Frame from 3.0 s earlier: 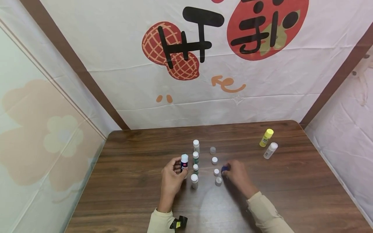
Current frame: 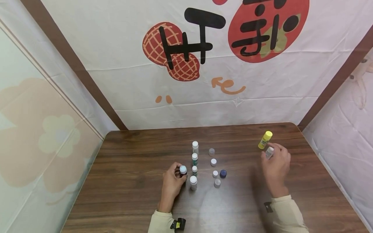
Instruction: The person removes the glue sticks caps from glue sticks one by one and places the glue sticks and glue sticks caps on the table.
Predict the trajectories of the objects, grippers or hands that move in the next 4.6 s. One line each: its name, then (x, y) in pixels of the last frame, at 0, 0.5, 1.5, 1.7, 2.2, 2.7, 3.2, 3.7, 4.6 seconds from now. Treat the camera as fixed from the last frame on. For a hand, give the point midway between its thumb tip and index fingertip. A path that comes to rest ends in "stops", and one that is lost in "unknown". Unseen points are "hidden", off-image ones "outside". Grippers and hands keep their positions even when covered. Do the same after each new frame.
white glue stick: (269, 153) (269, 153) (267, 154) (267, 154) (267, 155) (252, 154) (233, 156) (218, 161) (207, 172)
clear plastic cap: (271, 150) (273, 148) (272, 148) (272, 149) (271, 149) (262, 150) (244, 152) (229, 157) (216, 166)
left hand: (177, 172) (177, 172) (177, 172) (177, 172) (177, 172) (174, 170) (172, 168) (191, 167) (202, 170)
right hand: (258, 149) (264, 147) (263, 148) (263, 148) (262, 149) (252, 150) (233, 152) (219, 157) (209, 162)

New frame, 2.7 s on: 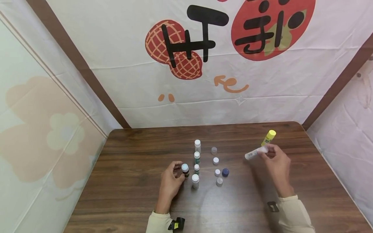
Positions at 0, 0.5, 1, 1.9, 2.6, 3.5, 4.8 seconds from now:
white glue stick: (255, 153) (235, 155) (220, 159) (209, 170) (200, 169) (186, 173) (184, 177)
clear plastic cap: (265, 150) (246, 152) (231, 156) (218, 165) (227, 161) (230, 181) (228, 184)
left hand: (176, 168) (174, 167) (193, 165) (204, 169) (196, 166) (179, 173) (179, 175)
right hand: (254, 149) (235, 151) (221, 156) (211, 161) (217, 158) (221, 180) (221, 185)

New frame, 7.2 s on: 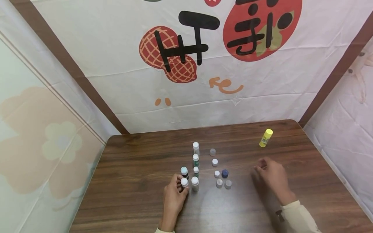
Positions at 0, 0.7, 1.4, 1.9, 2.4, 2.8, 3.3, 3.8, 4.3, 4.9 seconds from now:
yellow glue stick: (265, 139) (265, 139) (264, 141) (254, 142) (241, 148) (231, 154) (218, 163) (211, 170) (207, 170) (186, 163)
yellow cap: (269, 133) (269, 133) (267, 135) (262, 137) (250, 143) (242, 148) (230, 156) (221, 162) (218, 163) (223, 155)
left hand: (178, 184) (178, 185) (178, 185) (178, 185) (178, 185) (173, 182) (196, 172) (207, 169) (204, 170) (180, 164)
right hand: (250, 163) (263, 135) (258, 133) (252, 136) (240, 141) (233, 147) (221, 154) (212, 160) (208, 163) (213, 154)

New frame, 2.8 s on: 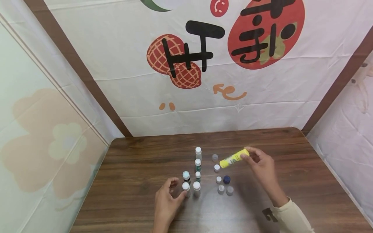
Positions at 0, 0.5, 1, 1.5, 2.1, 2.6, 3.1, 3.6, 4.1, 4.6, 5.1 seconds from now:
yellow glue stick: (233, 159) (221, 168) (214, 174) (210, 174) (188, 167) (182, 166) (183, 167) (181, 165) (181, 161) (182, 160) (185, 161)
yellow cap: (244, 153) (233, 161) (223, 167) (220, 168) (225, 160) (226, 163) stops
left hand: (176, 185) (198, 176) (210, 173) (206, 174) (183, 167) (176, 164) (176, 165) (175, 164) (175, 159) (176, 156) (178, 158)
right hand: (235, 152) (223, 159) (214, 165) (210, 168) (216, 159) (216, 160) (218, 164) (219, 166) stops

